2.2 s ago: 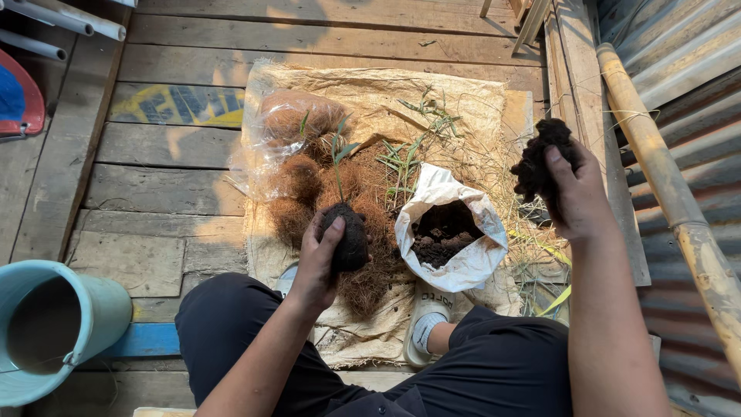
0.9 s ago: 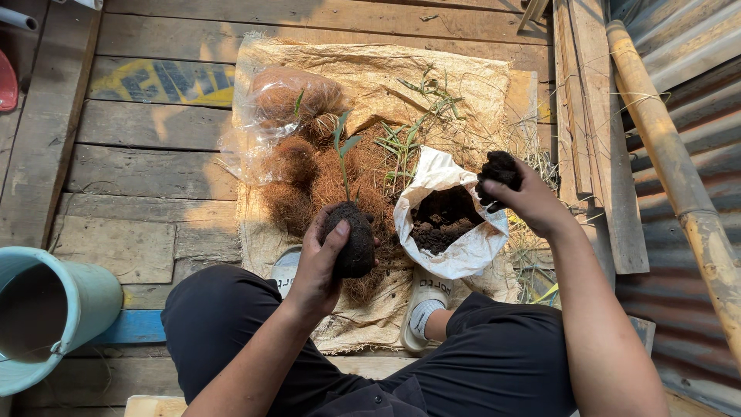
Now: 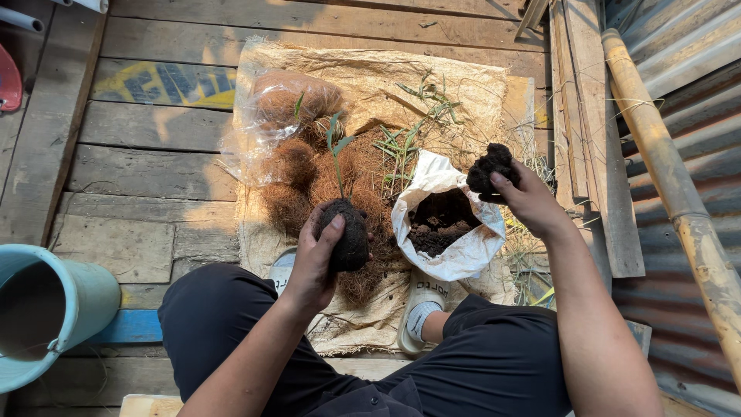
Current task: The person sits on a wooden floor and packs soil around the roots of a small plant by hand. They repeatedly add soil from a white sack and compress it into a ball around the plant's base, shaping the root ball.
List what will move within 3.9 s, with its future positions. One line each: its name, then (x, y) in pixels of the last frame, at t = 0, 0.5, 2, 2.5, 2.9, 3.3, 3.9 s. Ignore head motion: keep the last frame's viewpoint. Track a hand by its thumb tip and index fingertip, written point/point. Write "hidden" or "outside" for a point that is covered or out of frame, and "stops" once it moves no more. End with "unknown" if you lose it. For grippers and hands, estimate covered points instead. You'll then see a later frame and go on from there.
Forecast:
seedling with dark soil root ball: (345, 235) (358, 235) (362, 239) (358, 245) (356, 241) (356, 241) (383, 253)
clump of dark soil: (491, 171) (486, 178) (377, 237) hidden hidden hidden hidden
left hand: (338, 218)/(343, 205) (325, 206)/(361, 203) (325, 212)/(358, 207) (323, 212)/(364, 206) (318, 205)/(357, 205) (323, 207)/(357, 208) (333, 256)/(382, 220)
right hand: (491, 174)/(485, 165) (486, 175)/(485, 161) (369, 266)/(365, 261) (375, 272)/(385, 244) (357, 284)/(364, 239) (353, 277)/(355, 235) (437, 220)/(391, 177)

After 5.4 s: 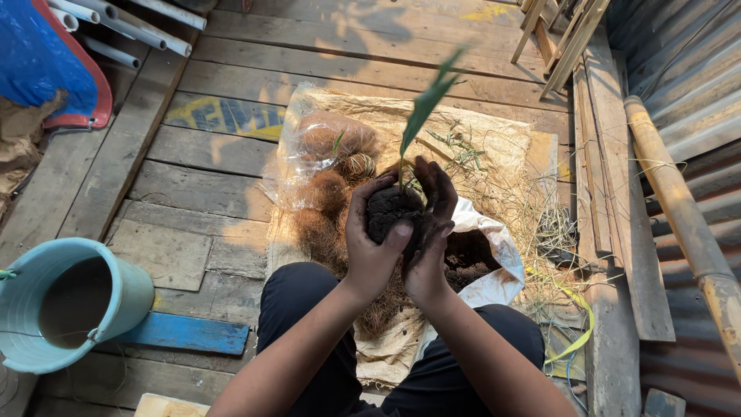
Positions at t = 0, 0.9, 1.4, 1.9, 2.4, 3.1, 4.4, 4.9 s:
seedling with dark soil root ball: (395, 217) (404, 204) (400, 204) (409, 208) (409, 204) (418, 198) (402, 211) (427, 203)
left hand: (409, 223)/(390, 180) (395, 194)/(404, 177) (391, 194)/(400, 179) (368, 209)/(409, 173) (384, 196)/(408, 167) (366, 197)/(377, 149) (340, 212)/(363, 147) (401, 201)/(400, 160)
right hand: (449, 226)/(437, 166) (423, 203)/(433, 171) (419, 215)/(441, 159) (446, 209)/(435, 154) (434, 210)/(422, 163) (427, 194)/(424, 172) (433, 194)/(413, 176) (435, 200)/(431, 171)

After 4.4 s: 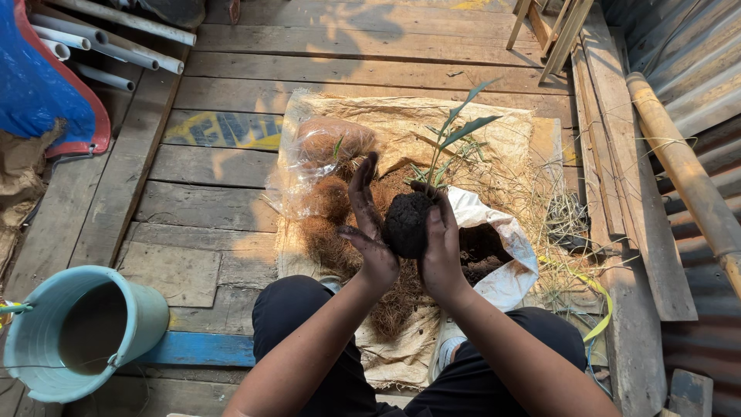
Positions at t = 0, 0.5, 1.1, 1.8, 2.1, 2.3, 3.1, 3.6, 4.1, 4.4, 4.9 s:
seedling with dark soil root ball: (409, 225) (434, 216) (439, 218) (431, 224) (434, 230) (424, 231) (445, 235) (441, 239) (447, 234) (459, 234) (451, 239)
left hand: (346, 234)/(364, 164) (407, 216)/(403, 174) (419, 221)/(395, 181) (428, 231)/(395, 165) (425, 239)/(412, 169) (426, 231)/(410, 170) (459, 281)/(448, 220) (443, 268)/(434, 213) (423, 258)/(431, 206) (436, 270)/(438, 202) (402, 229)/(410, 192)
right hand: (439, 206)/(418, 188) (441, 212)/(435, 182) (488, 205)/(447, 179) (461, 213)/(444, 189) (462, 220)/(448, 194) (445, 228)/(434, 201) (482, 230)/(465, 204) (474, 228)/(460, 211) (481, 219)/(463, 206) (507, 223)/(486, 197) (489, 207)/(474, 195)

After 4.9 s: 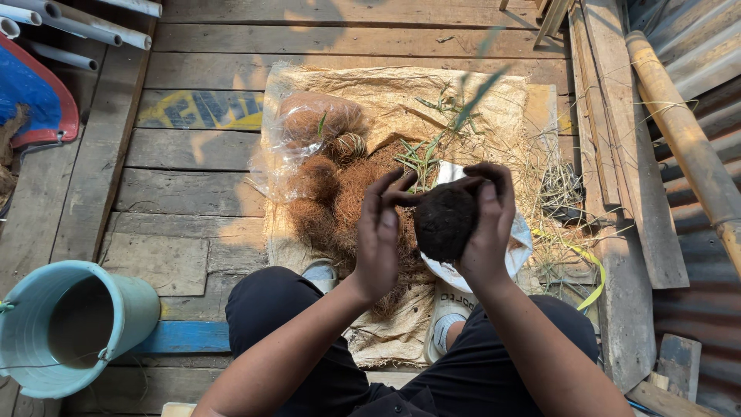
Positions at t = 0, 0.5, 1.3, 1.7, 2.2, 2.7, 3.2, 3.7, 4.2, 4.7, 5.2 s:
seedling with dark soil root ball: (446, 221) (407, 226) (380, 208) (390, 200) (386, 206) (389, 202) (384, 214) (390, 214) (381, 222) (392, 227) (387, 219)
left hand: (392, 214)/(401, 172) (363, 184)/(417, 188) (335, 175)/(386, 183) (376, 183)/(384, 172) (346, 185)/(382, 176) (334, 186)/(377, 172) (335, 185)/(393, 184) (345, 175)/(397, 183) (339, 176)/(393, 190) (358, 182)/(403, 196) (348, 181)/(391, 189)
right hand: (486, 186)/(470, 173) (433, 187)/(437, 166) (390, 233)/(390, 217) (404, 226)/(396, 221) (395, 245)/(406, 211) (393, 240)/(411, 196) (400, 233)/(402, 193) (398, 248)/(412, 197) (407, 250)/(400, 219) (409, 255)/(420, 189) (391, 264)/(406, 196)

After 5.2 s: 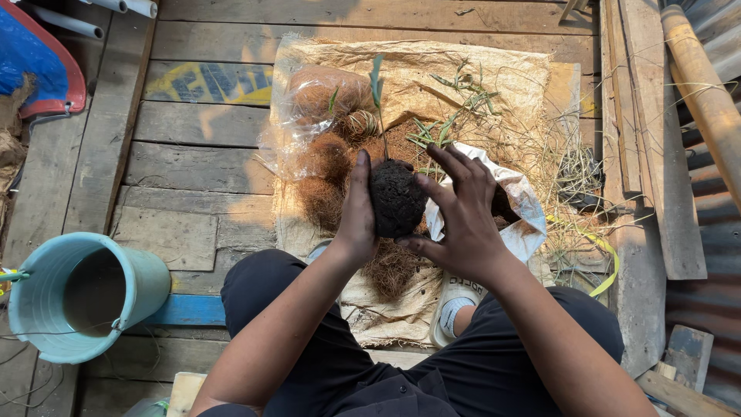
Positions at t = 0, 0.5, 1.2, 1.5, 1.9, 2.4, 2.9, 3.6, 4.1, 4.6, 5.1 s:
seedling with dark soil root ball: (396, 199) (400, 204) (405, 213) (405, 214) (407, 217) (407, 216) (406, 217) (404, 215) (405, 223) (403, 222) (415, 191)
left hand: (356, 158)/(401, 168) (358, 163)/(400, 169) (383, 176)/(406, 184) (392, 177)/(408, 188) (403, 177)/(409, 193) (414, 182)/(406, 193) (413, 194)/(414, 191) (401, 185)/(404, 188) (409, 202)/(413, 200) (415, 207)/(417, 195) (345, 175)/(407, 156)
right hand: (399, 246)/(417, 176) (402, 252)/(418, 162) (412, 254)/(416, 177) (415, 253)/(418, 179) (414, 255)/(421, 183) (404, 250)/(420, 186) (401, 254)/(418, 167) (404, 240)/(425, 151) (411, 240)/(424, 155) (426, 225)/(441, 138) (440, 192)/(441, 145)

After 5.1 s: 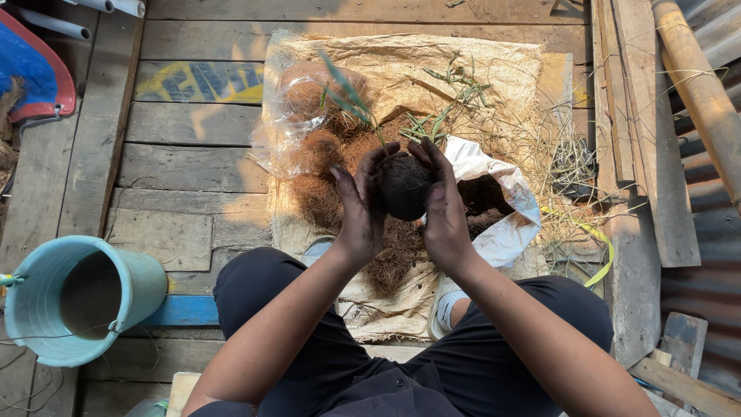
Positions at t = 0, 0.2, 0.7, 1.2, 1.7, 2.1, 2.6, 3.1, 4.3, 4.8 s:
seedling with dark soil root ball: (404, 186) (426, 185) (455, 197) (438, 204) (438, 209) (442, 204) (436, 208) (441, 219) (449, 197) (444, 201)
left hand: (334, 171)/(397, 151) (341, 183)/(406, 152) (457, 252)/(417, 151) (452, 252)/(410, 162) (452, 252)/(423, 177) (453, 244)/(434, 175) (452, 244)/(429, 170) (444, 266)/(427, 177) (433, 230)/(407, 156) (438, 245)/(421, 169)
right hand: (428, 187)/(430, 140) (407, 191)/(449, 139) (499, 171)/(474, 133) (473, 176)/(428, 163) (473, 174)/(423, 177) (476, 169)/(427, 176) (474, 178)/(426, 174) (494, 195)/(440, 174) (447, 193)/(456, 157) (475, 176)/(436, 162)

